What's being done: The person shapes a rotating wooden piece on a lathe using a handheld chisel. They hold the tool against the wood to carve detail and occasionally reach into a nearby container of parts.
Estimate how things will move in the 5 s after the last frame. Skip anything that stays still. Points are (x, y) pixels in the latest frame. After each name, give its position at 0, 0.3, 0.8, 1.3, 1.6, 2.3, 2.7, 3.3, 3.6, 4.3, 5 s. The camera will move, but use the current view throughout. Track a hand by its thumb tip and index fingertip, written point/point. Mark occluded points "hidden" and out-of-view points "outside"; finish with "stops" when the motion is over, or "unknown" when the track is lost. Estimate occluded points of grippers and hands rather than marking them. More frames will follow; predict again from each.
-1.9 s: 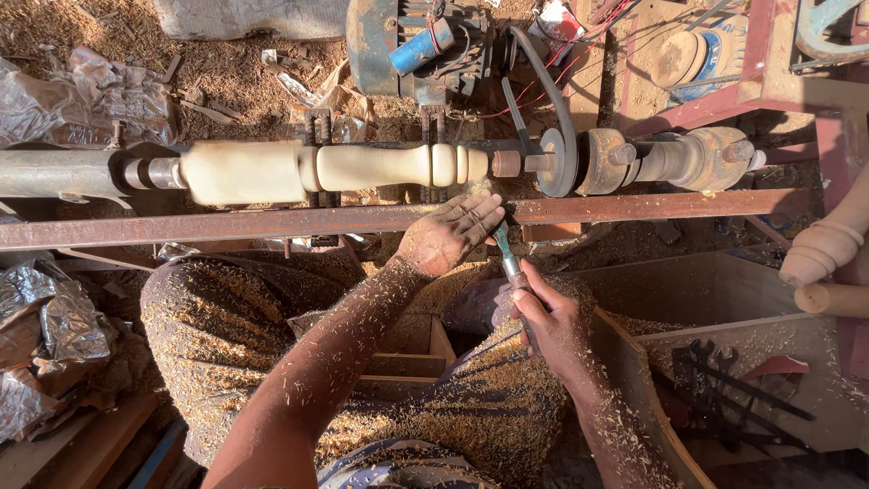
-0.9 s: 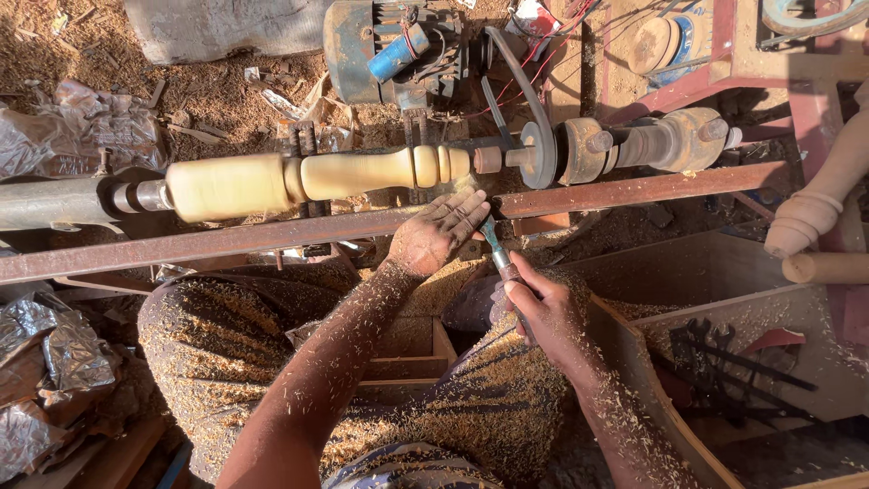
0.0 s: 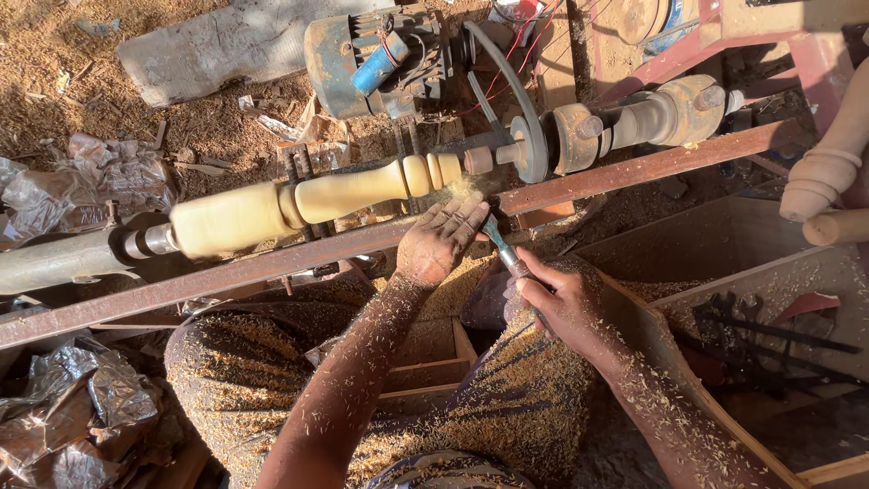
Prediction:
left hand: (478, 238)/(485, 201) (472, 236)/(484, 200) (467, 235)/(483, 202) (466, 242)/(482, 207) (470, 246)/(483, 208) (469, 236)/(482, 208) (469, 234)/(480, 205) (464, 229)/(479, 200) (460, 232)/(471, 206) (465, 231)/(481, 200) (469, 230)/(480, 203)

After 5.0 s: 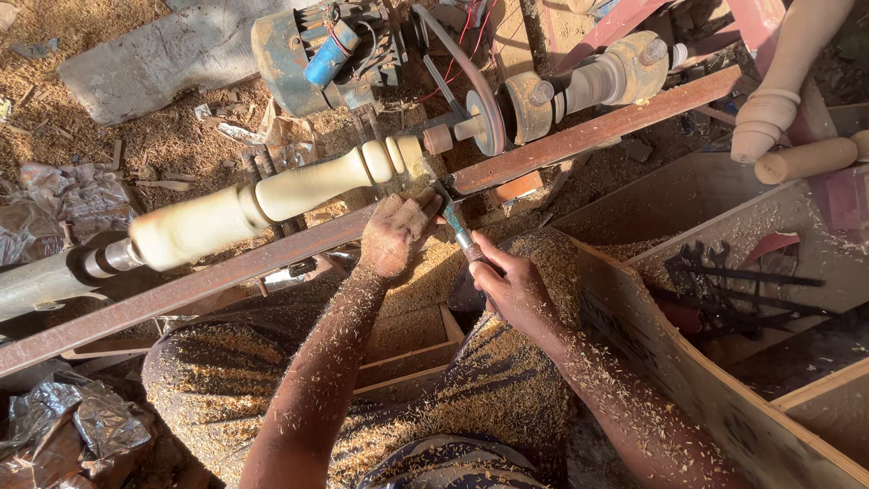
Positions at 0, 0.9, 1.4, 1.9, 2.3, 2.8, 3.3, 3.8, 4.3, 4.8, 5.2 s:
wide chisel with green neck: (462, 234) (462, 232) (461, 228) (463, 231) (473, 229) (645, 234) (762, 252) hidden hidden hidden hidden
long flat steel chisel: (754, 276) (754, 276) (754, 276) (754, 276) (754, 276) (754, 276) (754, 276) (754, 276) (724, 243) (741, 297) (654, 225)
left hand: (432, 223)/(438, 194) (431, 225)/(436, 193) (433, 223)/(437, 193) (442, 221)/(434, 196) (435, 240)/(432, 221) (405, 307)/(400, 284) (409, 342)/(400, 323) (410, 351)/(400, 332) (412, 361)/(403, 344) (418, 349)/(420, 329) (415, 330)/(417, 308)
right hand: (476, 269)/(477, 232) (480, 266)/(479, 228) (479, 261)/(478, 224) (482, 261)/(475, 227) (485, 275)/(490, 237) (614, 248)/(616, 241) (732, 253)/(743, 257) (696, 229)/(704, 223) (704, 220)/(711, 214) (704, 273)/(711, 263) (599, 261)/(589, 259)

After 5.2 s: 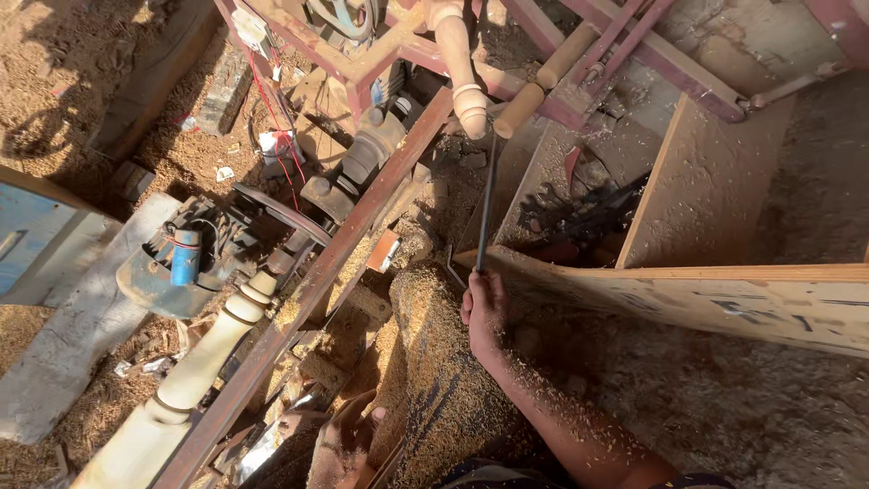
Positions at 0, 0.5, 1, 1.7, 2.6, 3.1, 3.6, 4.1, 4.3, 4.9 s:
long flat steel chisel: (485, 224) (377, 312) (346, 368) (336, 349) (336, 333) (330, 333) stops
left hand: (372, 412)/(369, 391) (342, 396)/(346, 338) (328, 355)/(318, 317) (345, 347)/(320, 305) (332, 332)/(315, 295) (330, 328)/(311, 293) (327, 326)/(307, 292) stops
right hand: (479, 271)/(474, 273) (429, 336)/(424, 328) (393, 402)/(385, 366) (387, 377)/(378, 343) (385, 364)/(377, 335) (379, 370)/(372, 339) (376, 370)/(369, 338) (373, 366)/(366, 338) stops

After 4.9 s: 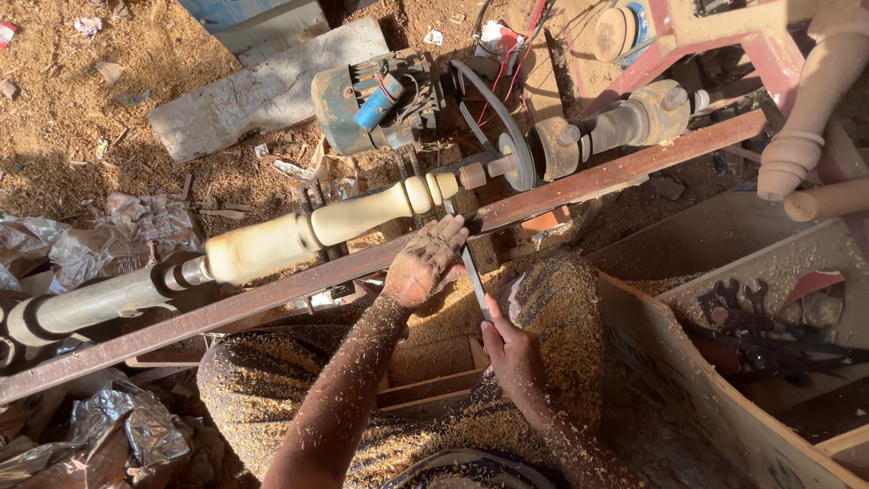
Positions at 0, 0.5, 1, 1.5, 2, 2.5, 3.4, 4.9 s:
long flat steel chisel: (475, 280) (475, 283) (476, 287) (474, 304) (438, 300) (439, 289) (440, 286) (447, 299)
left hand: (466, 268)/(464, 226) (466, 276)/(467, 231) (466, 280)/(466, 234) (454, 291)/(458, 247) (427, 286)/(435, 251) (398, 237)/(415, 228) (424, 269)/(429, 233) (433, 280)/(439, 240)
right hand: (486, 324)/(490, 295) (484, 328)/(490, 297) (484, 331)/(490, 300) (491, 334)/(486, 306) (446, 339)/(450, 308) (441, 330)/(449, 298) (446, 328)/(449, 296) (455, 336)/(456, 303)

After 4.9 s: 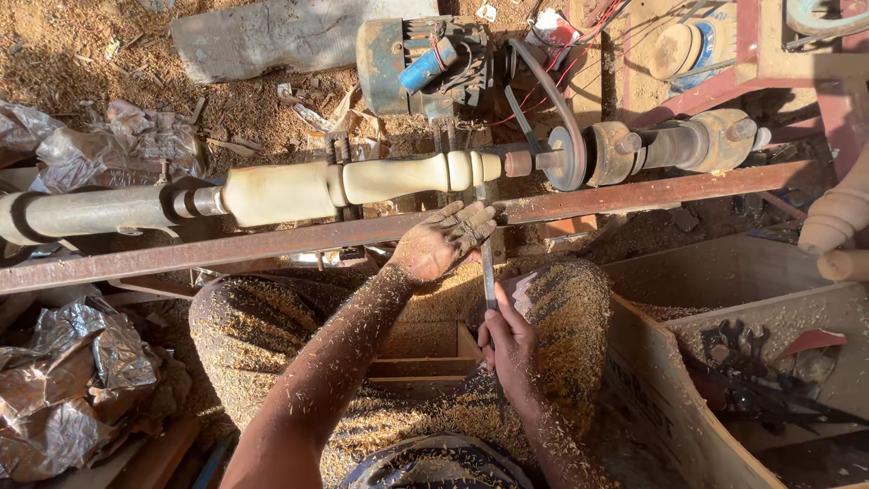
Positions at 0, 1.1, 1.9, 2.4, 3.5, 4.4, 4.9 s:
long flat steel chisel: (489, 276) (529, 253) (546, 238) (545, 243) (523, 260) (507, 267) (503, 261)
left hand: (478, 255)/(492, 216) (508, 251)/(500, 209) (503, 233)/(501, 198) (498, 235)/(502, 198) (500, 248)/(501, 211) (489, 249)/(499, 220) (479, 246)/(492, 227)
right hand: (491, 314)/(496, 282) (551, 285)/(547, 256) (571, 261)/(562, 236) (567, 267)/(558, 240) (537, 292)/(539, 263) (513, 296)/(518, 269) (507, 296)/(515, 268)

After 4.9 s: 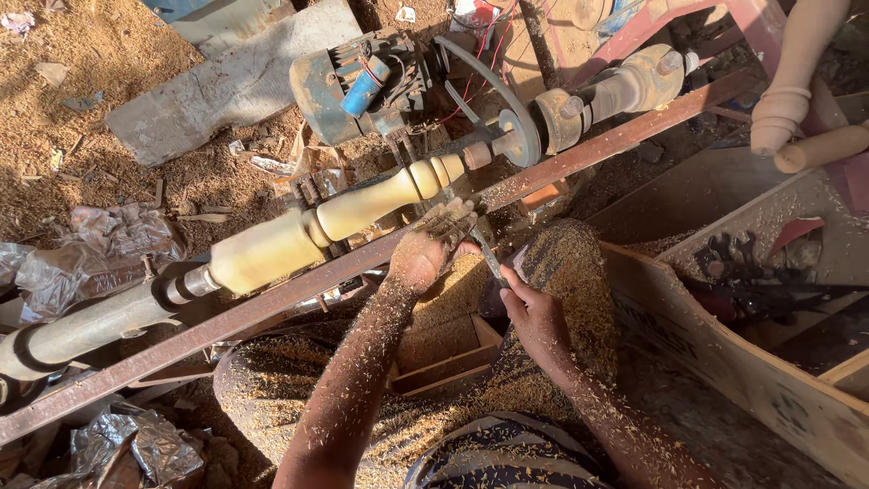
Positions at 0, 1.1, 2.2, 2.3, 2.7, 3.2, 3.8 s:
long flat steel chisel: (492, 261) (484, 258) (507, 272) (506, 267) (507, 261) (513, 264) (518, 256)
left hand: (465, 253)/(473, 231) (464, 258)/(453, 216) (460, 289)/(492, 252) (435, 288)/(481, 257) (405, 303)/(456, 269) (450, 298)/(470, 265) (482, 253)/(481, 226)
right hand: (505, 293)/(505, 264) (487, 278)/(482, 253) (521, 304)/(517, 273) (521, 302)/(517, 271) (528, 296)/(523, 266) (535, 296)/(527, 266) (548, 286)/(537, 257)

